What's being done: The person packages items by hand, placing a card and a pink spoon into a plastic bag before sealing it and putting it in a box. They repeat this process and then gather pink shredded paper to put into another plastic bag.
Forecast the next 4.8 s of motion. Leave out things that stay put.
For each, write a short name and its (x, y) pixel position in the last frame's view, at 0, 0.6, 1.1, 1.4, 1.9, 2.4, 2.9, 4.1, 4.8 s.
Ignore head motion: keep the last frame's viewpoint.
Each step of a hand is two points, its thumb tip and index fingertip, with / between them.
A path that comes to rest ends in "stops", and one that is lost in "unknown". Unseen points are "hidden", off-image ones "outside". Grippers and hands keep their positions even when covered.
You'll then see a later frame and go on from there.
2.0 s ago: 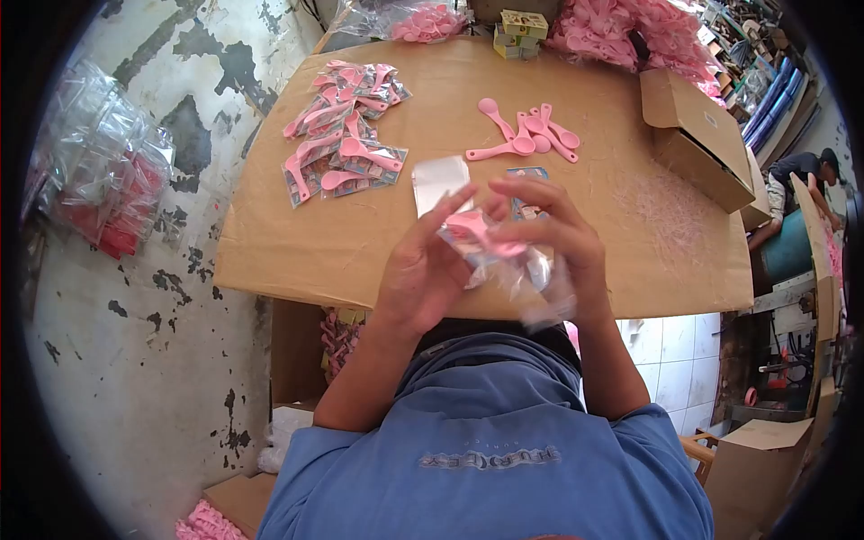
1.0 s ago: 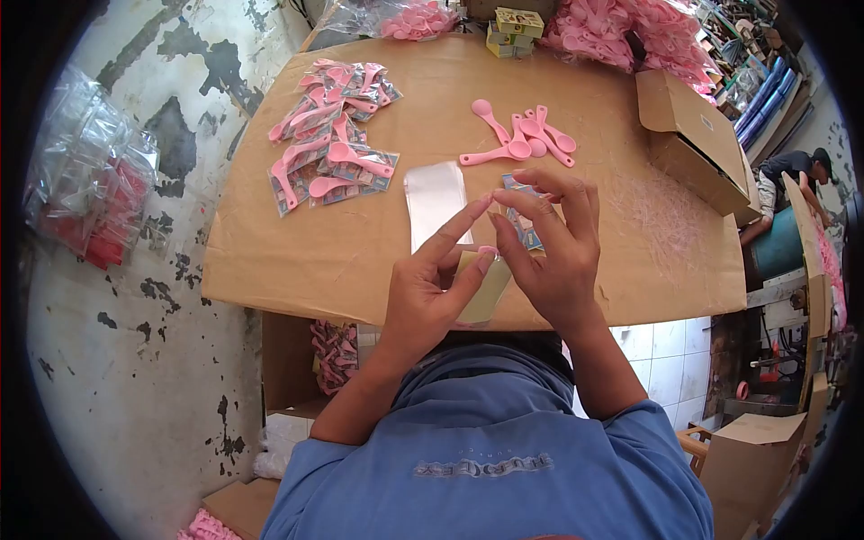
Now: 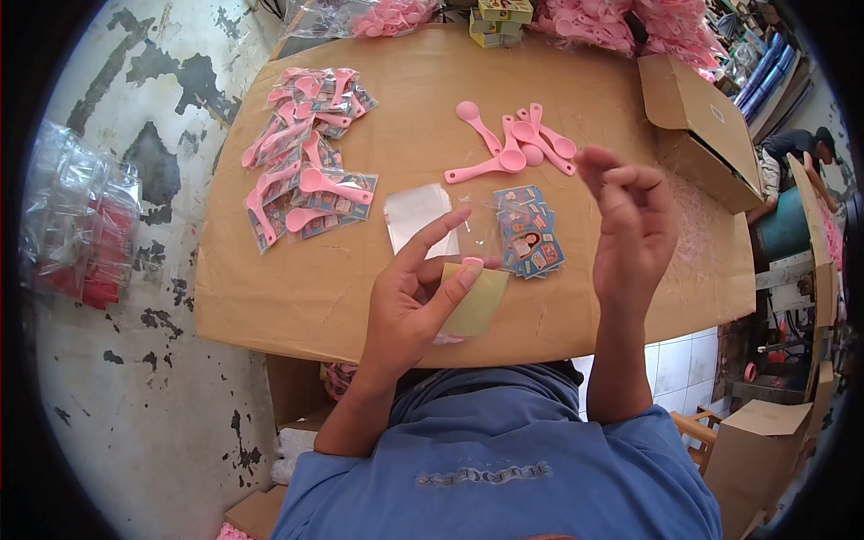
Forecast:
bagged pink spoon with card: (471, 294) (486, 292) (464, 278) (470, 276) (479, 270) (488, 276) (489, 289) (299, 186) (299, 186)
clear plastic bag: hidden hidden hidden hidden hidden hidden hidden (421, 263) (391, 266)
left hand: (477, 274)/(460, 211) (481, 284)/(472, 225) (453, 252)/(455, 220) (459, 251)/(464, 226) (458, 242)/(460, 223) (456, 250)/(461, 227) (451, 272)/(454, 257) (368, 275)/(385, 274) (406, 260)/(413, 242)
right hand: (602, 190)/(607, 163) (513, 217)/(504, 201) (625, 198)/(620, 195) (510, 240)/(496, 229) (522, 228)/(507, 212) (515, 236)/(503, 225) (516, 255)/(508, 253) (451, 294)/(450, 284) (549, 246)/(571, 243)

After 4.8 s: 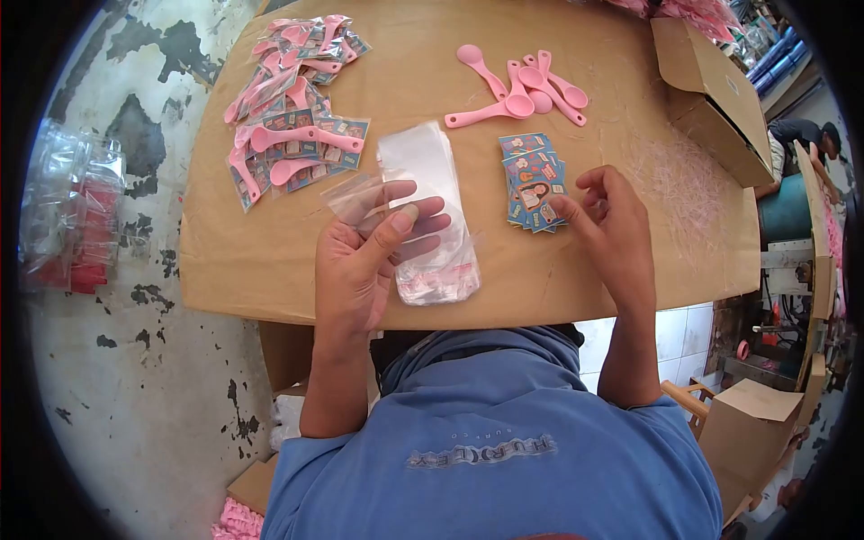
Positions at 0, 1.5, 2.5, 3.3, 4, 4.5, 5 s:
clear plastic bag: (385, 216) (454, 204) (427, 212) (318, 219) (319, 194) (397, 209) (389, 213)
blue picture card: (539, 200) (443, 194) (408, 202) (308, 211) (311, 189) (373, 193) (386, 199)
pink plastic spoon: (551, 94) (551, 94) (551, 94) (553, 91) (523, 186) (402, 206) (383, 189)
left hand: (402, 208)/(410, 188) (451, 197)/(455, 170) (410, 179)/(429, 137) (264, 193)/(291, 151) (256, 177)/(288, 136) (314, 171)/(360, 130) (351, 167)/(386, 140)
right hand: (561, 198)/(584, 197) (504, 210)/(505, 193) (458, 222)/(487, 205) (565, 104)/(563, 84) (553, 201)/(548, 193) (477, 241)/(472, 209) (438, 275)/(429, 235)

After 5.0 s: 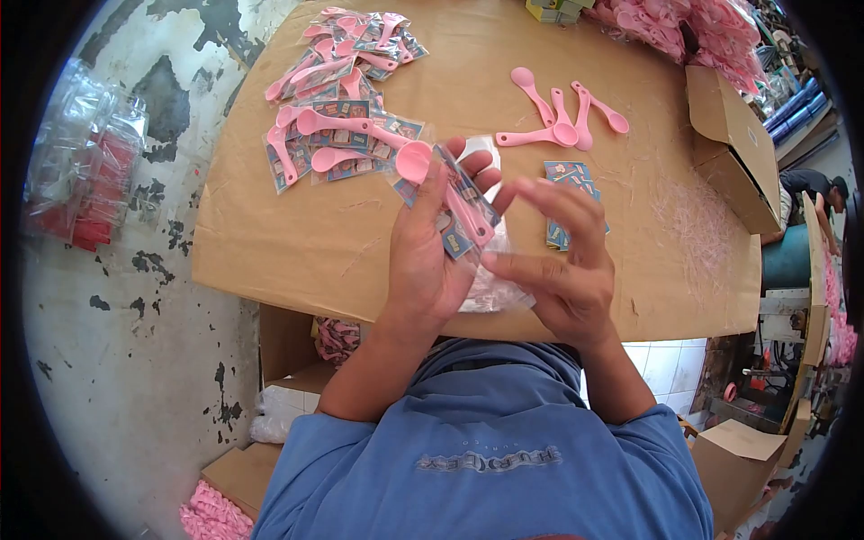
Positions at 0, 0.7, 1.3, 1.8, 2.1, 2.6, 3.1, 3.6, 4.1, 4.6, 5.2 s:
clear plastic bag: (456, 216) (586, 229) (507, 249) (532, 255) (528, 263) (502, 252) (517, 251) (520, 268) (506, 260) (509, 219) (367, 187)
blue picture card: (448, 202) (587, 229) (503, 257) (525, 261) (526, 272) (501, 257) (516, 255) (521, 270) (507, 260) (509, 219) (373, 189)
pink plastic spoon: (445, 193) (566, 225) (511, 243) (529, 253) (538, 259) (505, 239) (517, 241) (516, 264) (505, 260) (506, 206) (362, 182)
left hand: (422, 165)/(454, 146) (469, 166)/(503, 150) (529, 225)/(516, 165) (552, 253)/(555, 179) (548, 259)/(544, 196) (513, 228)/(520, 195) (499, 225)/(504, 193) (481, 233)/(483, 218) (478, 212)/(465, 173) (507, 241)/(501, 190) (398, 201)/(405, 186)
right hand: (497, 282)/(501, 242) (573, 244)/(571, 224) (560, 197)/(572, 169) (577, 196)/(586, 179) (638, 176)/(649, 169) (556, 224)/(548, 205) (564, 226)/(555, 210) (581, 240)/(569, 241) (540, 231)/(560, 196) (546, 242)/(564, 200) (494, 265)/(500, 252)

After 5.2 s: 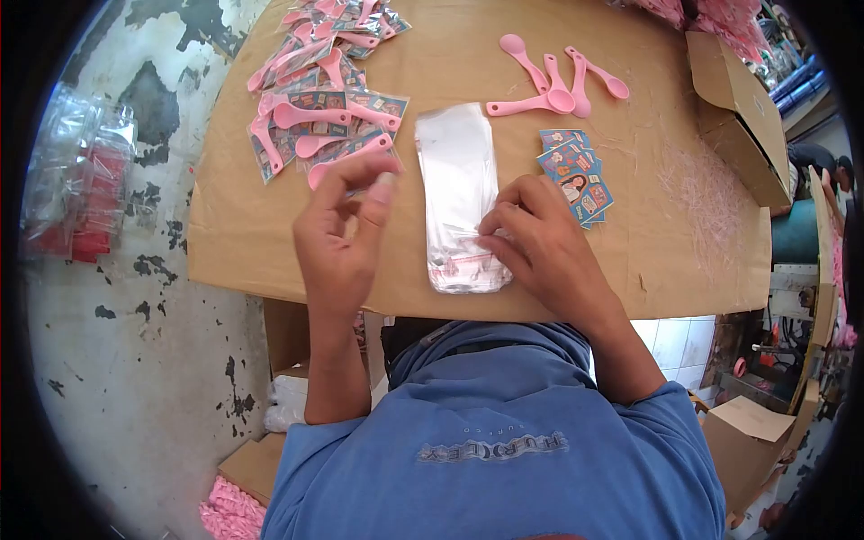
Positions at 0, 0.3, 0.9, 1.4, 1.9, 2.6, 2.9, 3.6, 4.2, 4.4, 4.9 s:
clear plastic bag: (462, 200) (438, 171) (424, 196) (426, 216) (424, 257) (392, 170) (452, 176) (494, 177) (482, 221) (476, 225) (391, 218)
blue picture card: (578, 188) (578, 188) (576, 184) (613, 155) (449, 234) (528, 215) (540, 186) (492, 173) (472, 213) (461, 214) (381, 213)
left hand: (378, 181)/(386, 164) (426, 206)/(450, 216) (440, 199)/(430, 196) (445, 206)/(435, 170) (420, 208)/(420, 194) (400, 175)/(405, 143) (454, 169)/(454, 136) (508, 197)/(502, 162) (429, 175)/(404, 90) (442, 190)/(435, 106) (338, 171)/(373, 124)
right hand: (488, 243)/(495, 229) (488, 230)/(488, 216) (588, 191)/(613, 199) (633, 162)/(632, 169) (475, 236)/(486, 233) (551, 222)/(541, 218) (565, 203)/(552, 195) (544, 192)/(548, 175) (517, 239)/(529, 220) (504, 243)/(527, 227) (553, 291)/(555, 290)

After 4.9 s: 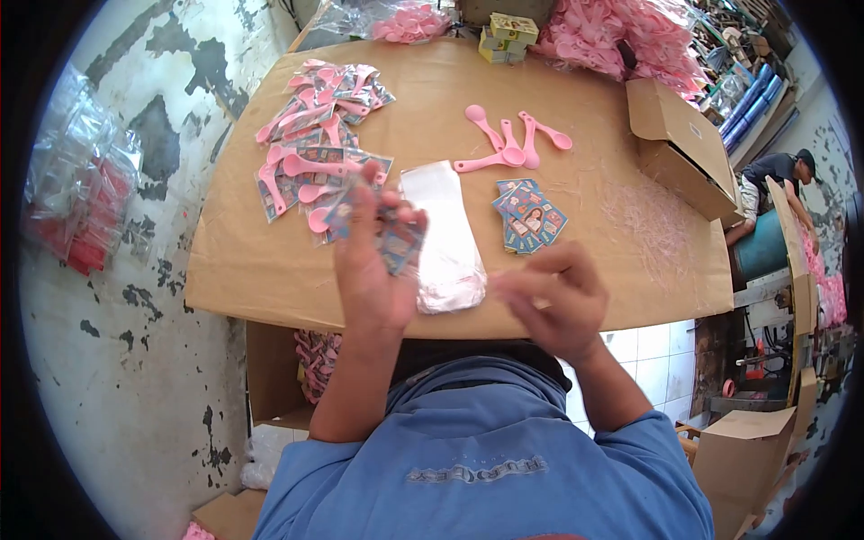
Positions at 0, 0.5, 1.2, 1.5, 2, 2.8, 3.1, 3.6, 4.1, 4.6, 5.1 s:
clear plastic bag: (385, 232) (361, 235) (342, 208) (392, 211) (452, 240) (459, 248) (551, 278) (467, 245) (503, 255) (519, 254) (501, 230)
blue picture card: (378, 227) (347, 229) (332, 205) (380, 203) (437, 227) (448, 235) (527, 260) (465, 258) (499, 268) (516, 264) (499, 234)
pink plastic spoon: (529, 144) (530, 146) (529, 192) (442, 250) (429, 219) (439, 226) (510, 249) (466, 241) (505, 253) (521, 252) (501, 222)
left hand: (350, 193)/(374, 166) (320, 200)/(338, 179) (291, 190)/(312, 161) (343, 181)/(368, 151) (413, 197)/(438, 172) (424, 192)/(467, 177) (449, 211)/(483, 191) (468, 226)/(466, 195) (510, 252)/(500, 186) (529, 244)/(516, 199) (504, 212)/(499, 182)
right hand: (506, 277)/(504, 266) (540, 129)/(524, 117) (553, 219)/(548, 209) (491, 268)/(482, 256) (477, 260)/(496, 230) (524, 253)/(506, 228) (529, 272)/(525, 240) (489, 235)/(508, 182) (522, 207)/(531, 183) (605, 181)/(613, 172) (538, 217)/(532, 205)

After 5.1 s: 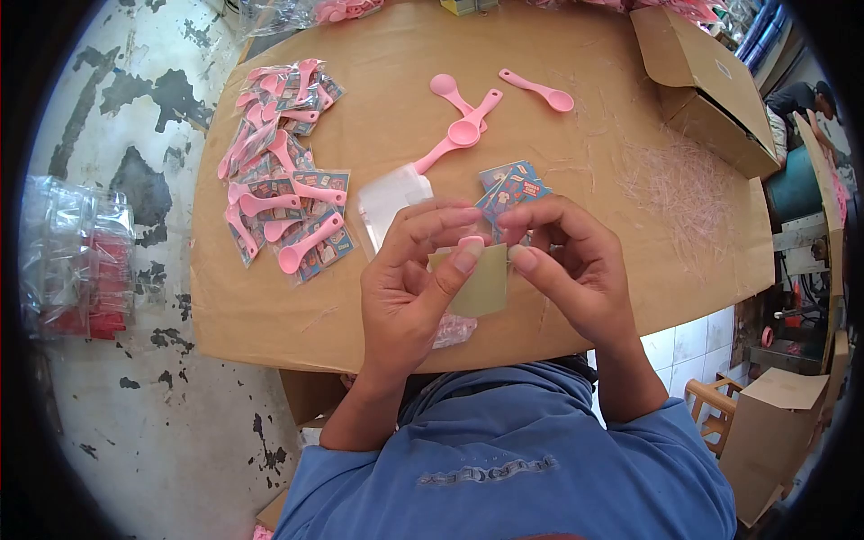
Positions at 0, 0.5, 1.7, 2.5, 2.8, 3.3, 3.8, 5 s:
clear plastic bag: (471, 274) (492, 276) (289, 215) (296, 188) stops
blue picture card: (470, 279) (492, 278) (290, 217) (300, 190) stops
pink plastic spoon: (471, 261) (491, 262) (295, 214) (293, 188) stops
clear plastic bag: hidden hidden hidden hidden (410, 260) (333, 248) (346, 252) (386, 263)
blue picture card: (518, 196) (518, 196) (518, 196) (518, 196) (517, 212) (552, 186) (458, 269) (445, 280)
left hand: (469, 255)/(460, 207) (450, 259)/(455, 235) (262, 253)/(246, 210) (272, 235)/(269, 196) (366, 266)/(356, 276) (334, 257)/(334, 254) (345, 253)/(348, 231) (387, 252)/(383, 227)
right hand: (520, 251)/(512, 231) (530, 239)/(521, 232) (526, 262)/(535, 229) (628, 163)/(633, 158) (543, 221)/(557, 197) (576, 200)/(575, 192) (478, 279)/(475, 262) (487, 278)/(488, 266)

